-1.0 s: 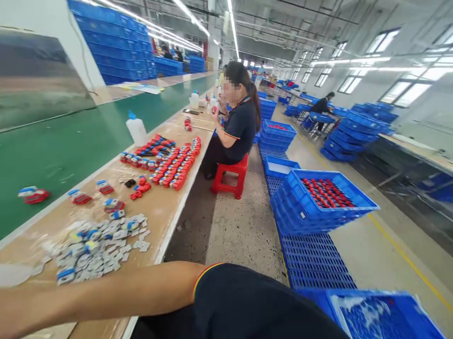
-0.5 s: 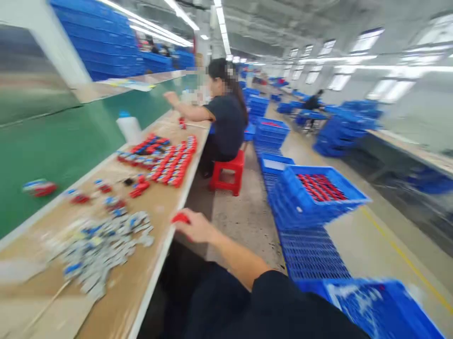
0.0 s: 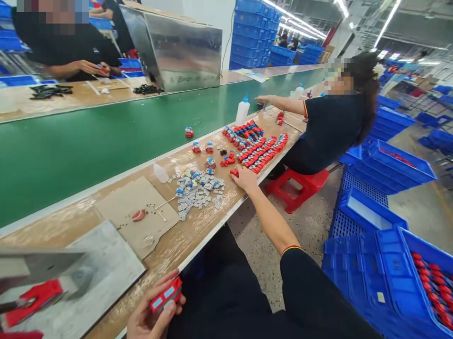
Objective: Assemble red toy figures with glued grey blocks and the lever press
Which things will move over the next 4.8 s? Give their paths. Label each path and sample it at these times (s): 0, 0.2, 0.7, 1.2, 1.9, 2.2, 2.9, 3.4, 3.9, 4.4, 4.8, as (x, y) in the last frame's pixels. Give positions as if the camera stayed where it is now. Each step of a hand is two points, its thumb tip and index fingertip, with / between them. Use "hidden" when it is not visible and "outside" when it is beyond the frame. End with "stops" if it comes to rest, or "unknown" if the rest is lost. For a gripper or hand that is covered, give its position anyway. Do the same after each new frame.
red toy body with blue windows and grey stripe: (166, 296) (164, 290) (186, 264) (174, 273) (172, 275) (175, 276) (169, 270) (166, 271) (173, 277) (167, 294) (171, 300)
left hand: (178, 300)/(172, 288) (170, 292)/(168, 281) (192, 263)/(194, 260) (180, 288)/(176, 277) (167, 284)/(170, 280) (174, 281)/(172, 282) (164, 270)/(165, 275) (156, 272)/(160, 275) (161, 284)/(165, 286) (160, 299)/(161, 304) (162, 303)/(164, 307)
right hand: (231, 175)/(235, 169) (231, 170)/(235, 162) (187, 285)/(182, 269) (182, 290)/(173, 276) (176, 299)/(167, 262) (179, 296)/(165, 269) (168, 305)/(164, 239) (204, 223)/(209, 204) (175, 301)/(165, 263) (167, 322)/(156, 283) (167, 331)/(157, 289)

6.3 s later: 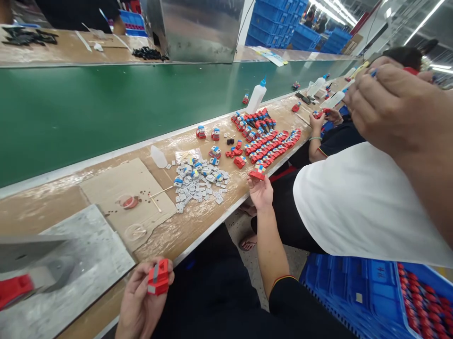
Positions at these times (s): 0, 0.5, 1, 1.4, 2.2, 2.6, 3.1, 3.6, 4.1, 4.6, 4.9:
red toy body with blue windows and grey stripe: (159, 277) (154, 280) (155, 278) (172, 276) (157, 310) (157, 303) (168, 297) (176, 289) (170, 287) (168, 285) (166, 282)
left hand: (151, 273)/(149, 274) (147, 276)/(146, 275) (144, 275)/(143, 275) (167, 282)/(159, 293) (166, 325)/(154, 315) (164, 315)/(150, 315) (162, 309)/(162, 309) (163, 307)/(166, 301) (159, 302)/(164, 294) (158, 300)/(164, 296) (157, 294)/(158, 297)

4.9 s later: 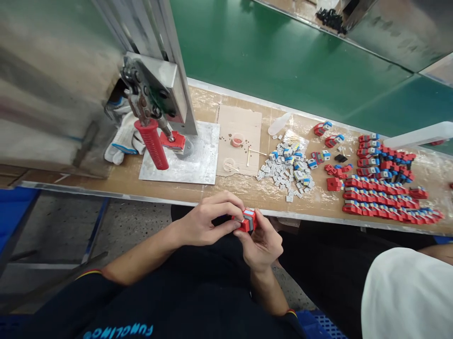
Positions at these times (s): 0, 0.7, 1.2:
right hand: (233, 230)/(254, 210) (240, 226)/(262, 216) (245, 225)/(260, 227)

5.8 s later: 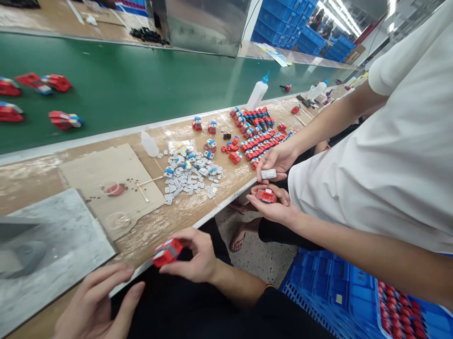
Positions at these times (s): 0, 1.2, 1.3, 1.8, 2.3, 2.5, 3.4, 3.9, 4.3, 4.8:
red toy body with blue windows and grey stripe: (167, 252) (179, 251) (177, 251) (109, 284) (59, 318) (74, 316) (68, 325) outside outside outside
right hand: (150, 282)/(166, 236) (177, 283)/(186, 235) (173, 286)/(182, 238) (180, 199)/(181, 201) (178, 213)/(176, 216) (176, 214)/(175, 217) (178, 216)/(177, 217) (140, 274)/(140, 263) (162, 271)/(152, 272) (122, 276)/(100, 300)

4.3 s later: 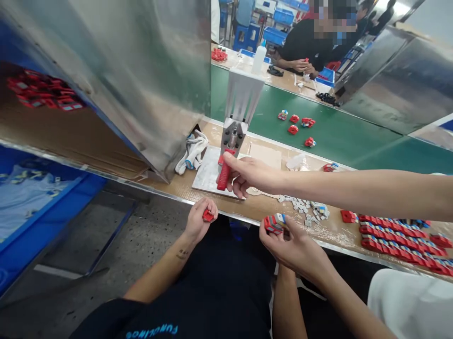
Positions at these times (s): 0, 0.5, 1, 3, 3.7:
red toy body with blue windows and grey stripe: (208, 216) (213, 162) (199, 172) (176, 248) (203, 234)
red toy figure with grey block: (229, 161) (229, 161) (213, 166) (185, 248) (214, 235)
left hand: (211, 196)/(208, 212) (227, 166)/(224, 154) (214, 175)/(212, 171) (188, 261)/(188, 241) (215, 248)/(213, 232)
right hand: (264, 232)/(260, 226) (267, 213)/(243, 213) (253, 208)/(225, 204) (191, 190)/(189, 182) (232, 159)/(219, 151)

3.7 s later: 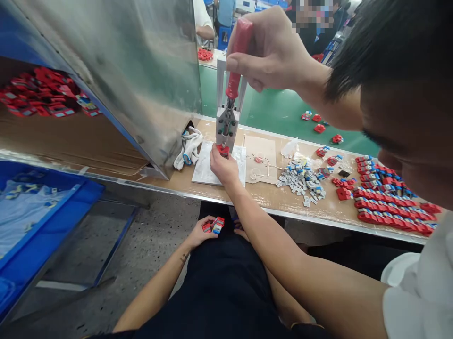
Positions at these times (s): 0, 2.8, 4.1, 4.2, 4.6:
right hand: (227, 150)/(214, 144) (213, 162)/(208, 162) (219, 154)/(214, 155) (219, 154)/(214, 156) (212, 167)/(202, 168)

